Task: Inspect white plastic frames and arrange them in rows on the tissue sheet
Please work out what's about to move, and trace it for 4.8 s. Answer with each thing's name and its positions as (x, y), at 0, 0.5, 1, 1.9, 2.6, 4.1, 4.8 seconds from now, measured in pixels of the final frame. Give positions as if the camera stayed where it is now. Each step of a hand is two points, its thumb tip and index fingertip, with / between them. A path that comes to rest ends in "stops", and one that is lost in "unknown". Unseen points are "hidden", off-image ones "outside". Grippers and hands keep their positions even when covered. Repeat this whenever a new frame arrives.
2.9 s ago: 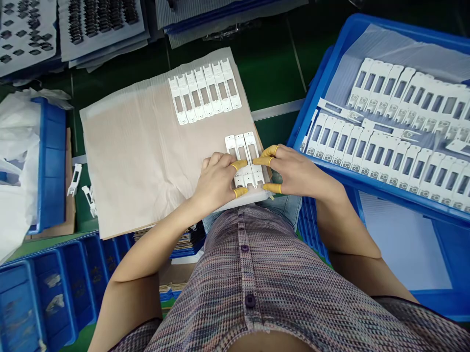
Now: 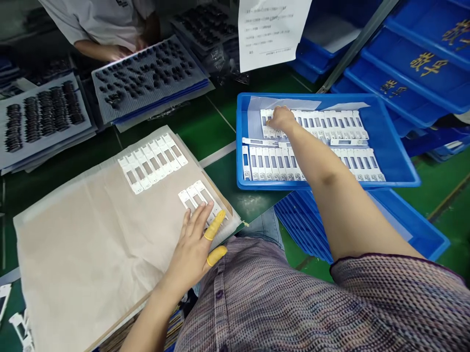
white plastic frame: hidden hidden hidden (181, 204) (177, 211) (182, 217) (178, 216)
white plastic frame: hidden hidden hidden (180, 211) (175, 218) (181, 222) (184, 215)
white plastic frame: hidden hidden hidden (175, 222) (166, 230) (172, 233) (176, 226)
white plastic frame: (266, 122) (266, 123) (262, 124) (147, 251) (134, 259) (137, 261) (139, 258)
left hand: (224, 246)/(223, 214) (229, 246)/(224, 214) (226, 250)/(224, 218) (139, 226)/(171, 204) (126, 238)/(150, 212) (129, 239)/(156, 213) (137, 235)/(166, 213)
right hand: (267, 124)/(276, 113) (261, 123)/(272, 116) (255, 120)/(264, 122) (164, 250)/(152, 247) (189, 265)/(183, 263) (169, 240)/(152, 219) (178, 268)/(148, 269)

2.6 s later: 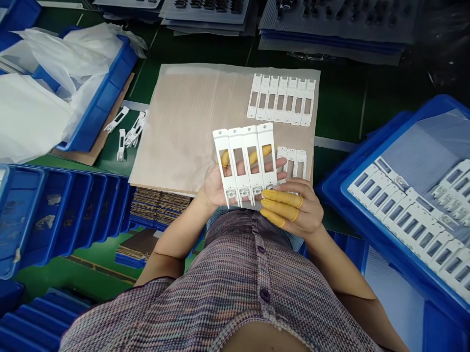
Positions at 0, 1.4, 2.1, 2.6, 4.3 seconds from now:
white plastic frame: (267, 161) (270, 170) (274, 167) (275, 167) (260, 167)
white plastic frame: (254, 164) (256, 171) (260, 168) (259, 169) (246, 171)
left hand: (235, 148)/(256, 144) (238, 151)/(262, 149) (240, 153)/(274, 157) (239, 153)/(270, 156) (225, 151)/(253, 150)
right hand: (262, 212)/(263, 207) (278, 183)/(283, 154) (254, 206)/(251, 188) (251, 209)/(250, 193) (251, 207)/(265, 153)

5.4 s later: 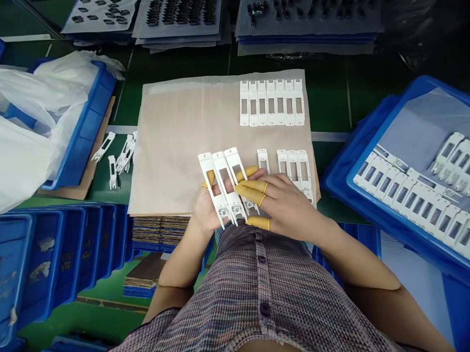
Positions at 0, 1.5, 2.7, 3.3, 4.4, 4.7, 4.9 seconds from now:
white plastic frame: (264, 168) (265, 171) (273, 172) (274, 171) (276, 176) stops
white plastic frame: (239, 181) (250, 171) (264, 171) (267, 171) (272, 177) stops
white plastic frame: (225, 186) (256, 193) (272, 194) (274, 195) (243, 183) stops
white plastic frame: (212, 189) (254, 199) (270, 200) (272, 201) (229, 159) (226, 167) (225, 171)
left hand: (220, 165)/(251, 165) (252, 202)/(251, 190) (267, 201)/(263, 189) (271, 203)/(264, 190) (227, 170)/(227, 158) (220, 179)/(223, 163) (219, 179)/(222, 165)
right hand: (245, 216)/(232, 192) (263, 200)/(265, 184) (268, 203)/(272, 183) (270, 203)/(271, 181) (287, 192)/(280, 182) stops

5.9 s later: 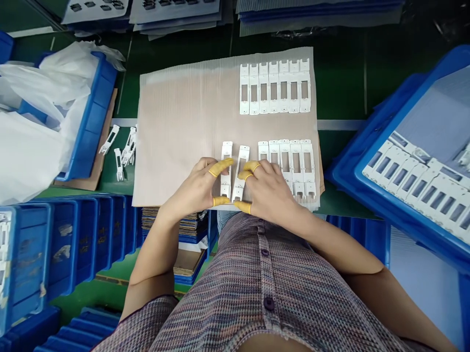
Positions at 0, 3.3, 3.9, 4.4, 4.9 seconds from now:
white plastic frame: (241, 173) (271, 173) hidden hidden hidden
white plastic frame: (226, 169) (262, 173) hidden hidden hidden
white plastic frame: hidden outside (353, 163) (231, 180) (232, 176)
left hand: (235, 201)/(237, 162) (278, 195)/(279, 173) (274, 155)/(288, 135) (246, 146)/(276, 134) (240, 139)/(269, 125)
right hand: (234, 199)/(242, 178) outside (289, 190)/(290, 167) (286, 195)/(288, 193) (266, 213)/(266, 223)

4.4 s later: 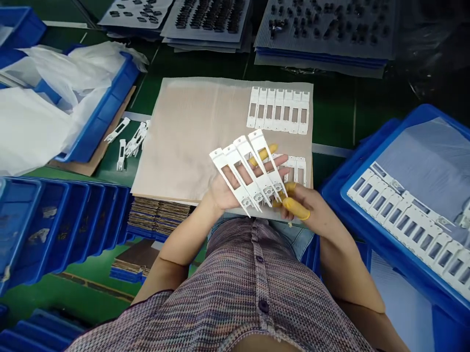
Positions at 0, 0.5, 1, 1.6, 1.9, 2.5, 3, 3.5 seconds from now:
white plastic frame: (231, 182) (232, 179) (228, 167) (227, 170) (223, 171) (222, 182) stops
white plastic frame: (243, 178) (246, 175) (242, 162) (242, 163) (238, 163) (235, 173) stops
white plastic frame: (255, 172) (259, 171) (256, 159) (258, 159) (253, 159) (249, 170) stops
white plastic frame: (267, 165) (270, 167) (270, 154) (274, 152) (267, 152) (263, 162) (263, 164) (261, 167)
left hand: (248, 154)/(275, 147) (244, 147)/(270, 140) (236, 132)/(264, 125) (235, 128)/(268, 119) (230, 129)/(262, 121) (224, 134)/(259, 128) (228, 138)/(263, 132) (232, 145)/(255, 138)
right hand: (278, 200)/(280, 200) (260, 213)/(258, 225) (252, 201)/(258, 209) (249, 207)/(261, 217) (240, 212)/(248, 213) (233, 212)/(241, 218) (230, 224)/(237, 219) (227, 222)/(230, 207)

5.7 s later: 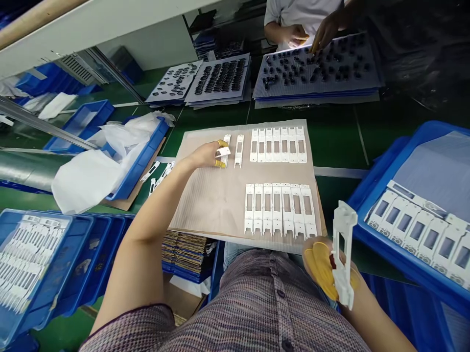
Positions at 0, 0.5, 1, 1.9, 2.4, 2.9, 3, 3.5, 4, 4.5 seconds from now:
white plastic frame: hidden hidden hidden (333, 248) (351, 235) (284, 214) (272, 212) (355, 210) (359, 211) (338, 201)
white plastic frame: (223, 152) (232, 152) (235, 153) (241, 145) (224, 183) (257, 210) (265, 215) (337, 212) (341, 215) (320, 207)
white plastic frame: (226, 146) (232, 145) (233, 145) (244, 138) (238, 149) (238, 149) (238, 149) (241, 145) (235, 145) (229, 202)
white plastic frame: (239, 152) (239, 151) (240, 150) (249, 145) (244, 149) (244, 149) (244, 149) (247, 145) (243, 145) (237, 203)
left hand: (224, 168)/(225, 151) (235, 168)/(236, 151) (235, 168)/(234, 157) (247, 157)/(245, 146) (234, 178)/(226, 176) (263, 206)/(255, 189) (272, 206)/(264, 192) (245, 164)/(245, 144) (242, 168)/(241, 150) (237, 233)/(238, 207)

